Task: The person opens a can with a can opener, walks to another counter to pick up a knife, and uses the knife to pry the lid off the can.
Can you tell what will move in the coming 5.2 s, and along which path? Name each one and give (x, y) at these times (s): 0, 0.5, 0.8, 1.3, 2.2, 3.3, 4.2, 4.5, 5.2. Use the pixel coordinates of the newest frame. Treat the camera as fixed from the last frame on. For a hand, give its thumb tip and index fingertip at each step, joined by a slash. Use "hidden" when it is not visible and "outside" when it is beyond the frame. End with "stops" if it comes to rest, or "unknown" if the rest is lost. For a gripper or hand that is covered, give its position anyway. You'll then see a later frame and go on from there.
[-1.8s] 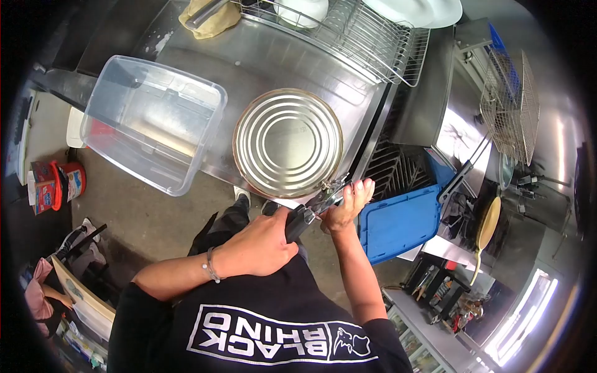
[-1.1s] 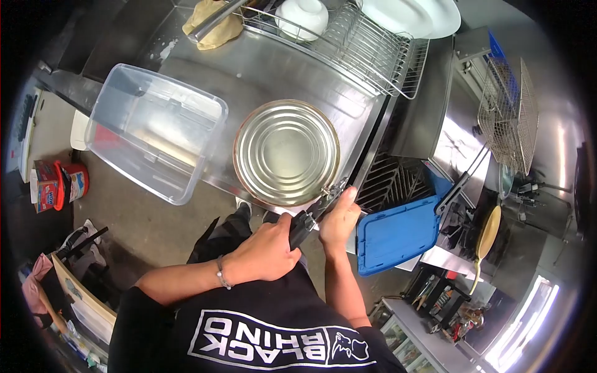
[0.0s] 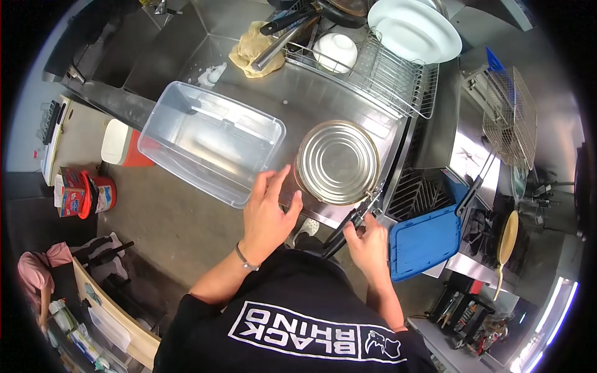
black-handled metal can opener: (356, 218) (369, 206) (397, 189) (382, 189) (377, 196) stops
left hand: (296, 195)/(290, 173) (323, 206)/(304, 166) (324, 208)/(308, 168) (320, 190)/(304, 156) (349, 282)/(347, 279) (372, 333)/(371, 331) (366, 365)/(367, 361) (353, 363)/(352, 359) (339, 367)/(338, 362)
right hand: (351, 224)/(357, 224) (362, 218)/(376, 195) (393, 208)/(409, 185) (376, 211)/(380, 192) (360, 284)/(360, 282) (293, 349)/(290, 346) outside outside outside

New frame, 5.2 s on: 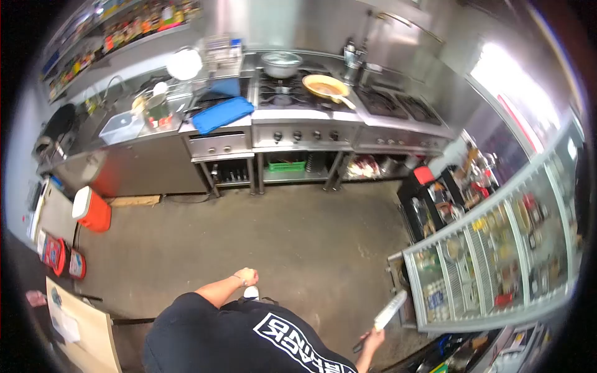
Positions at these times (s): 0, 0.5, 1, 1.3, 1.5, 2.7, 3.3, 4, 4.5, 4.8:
black-handled kitchen knife: (382, 319) (216, 209) (177, 155) (164, 132) (166, 123) (165, 73) (164, 69) (155, 66) (163, 70) (157, 67)
left hand: (256, 280)/(256, 278) (189, 248)/(190, 250) (175, 295)/(174, 300) (164, 258)/(163, 263) (150, 233)/(151, 238) (157, 111)/(147, 108) stops
right hand: (373, 328)/(374, 328) (230, 223)/(230, 216) (183, 162)/(184, 167) (171, 139)/(171, 138) (174, 129)/(174, 129) (169, 75)/(169, 73) (169, 71)/(169, 70) (155, 75)/(156, 74) (168, 72)/(169, 72) (157, 76)/(159, 74)

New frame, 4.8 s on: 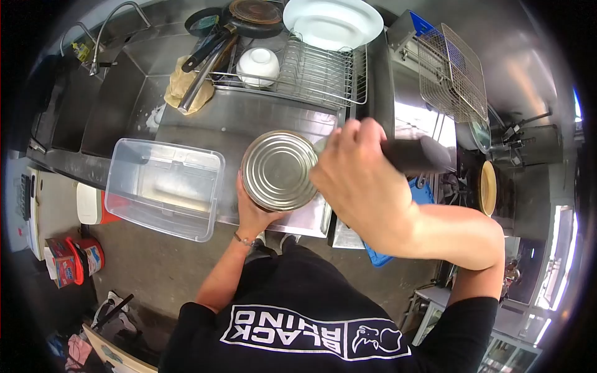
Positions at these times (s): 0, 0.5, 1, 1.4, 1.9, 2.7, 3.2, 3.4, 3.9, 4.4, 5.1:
black-handled kitchen knife: (384, 154) (377, 150) (380, 199) (368, 193) (356, 190) (347, 232) (345, 226) (342, 223) (336, 223) stops
left hand: (291, 212)/(241, 168) (290, 211)/(241, 168) (254, 185)/(243, 161) (289, 216)/(246, 161) (292, 209)/(254, 158) (290, 211)/(247, 163) (290, 210)/(245, 164) (291, 209)/(245, 164) (294, 210)/(247, 160) (283, 211)/(241, 166) (282, 209)/(264, 187)
right hand: (354, 167)/(364, 163) (387, 158)/(391, 148) (392, 209)/(393, 198) (379, 197)/(387, 194) (367, 206)/(377, 199) (348, 248)/(354, 231) (342, 240)/(348, 222) (341, 238)/(345, 220) (337, 237)/(340, 220) (333, 235)/(337, 220) (331, 238)/(335, 222)

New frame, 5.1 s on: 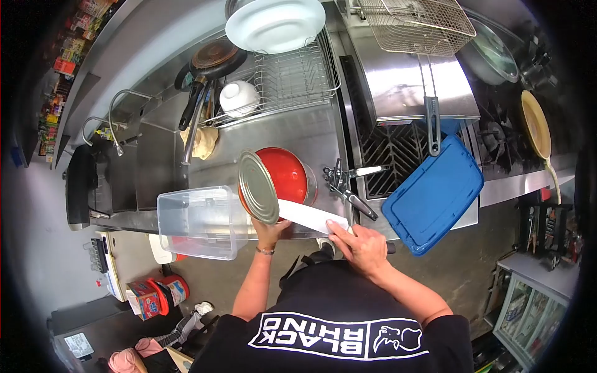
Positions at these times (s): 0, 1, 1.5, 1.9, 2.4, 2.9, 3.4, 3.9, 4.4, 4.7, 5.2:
large can of tomato sauce: (280, 181) (273, 188) stops
round ridged metal can lid: (258, 187) (273, 185) (274, 185) (275, 184) (273, 185) (274, 185) (273, 185) (270, 186) (266, 187) (264, 187) (259, 186)
black-handled kitchen knife: (328, 223) (317, 239) (380, 205) (350, 201) (334, 202) (337, 203) (337, 202) (340, 202) (348, 200) (357, 206) (344, 214)
left hand: (292, 218)/(272, 203) (292, 224)/(232, 206) (302, 222)/(237, 201) (300, 218)/(241, 197) stops
right hand: (333, 239)/(330, 224) (332, 254)/(324, 238) (383, 221)/(381, 201) (355, 214)/(373, 207) (340, 216)/(349, 200) (342, 215)/(351, 202) (340, 214)/(363, 211) (343, 215)/(353, 200) (352, 216)/(352, 195) (366, 224)/(363, 204) (352, 232)/(350, 214)

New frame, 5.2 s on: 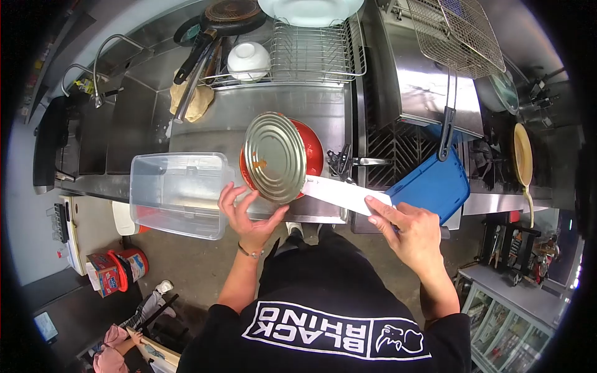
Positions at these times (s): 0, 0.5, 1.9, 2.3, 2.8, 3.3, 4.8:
round ridged metal can lid: (275, 158) (251, 163) (230, 177) (226, 179) (223, 189) (225, 195) (229, 190)
black-handled kitchen knife: (368, 201) (358, 199) (334, 150) (327, 144) (332, 158) stops
left hand: (286, 207)/(249, 188) (269, 205)/(266, 206) (225, 215)/(197, 204) (205, 195)/(208, 181) (192, 203)/(204, 197) (196, 216)/(205, 205) (206, 207)/(214, 220)
right hand: (374, 220)/(374, 202) (372, 217)/(370, 199) (344, 181)/(340, 157) (339, 173)/(337, 153) (286, 209)/(325, 155) stops

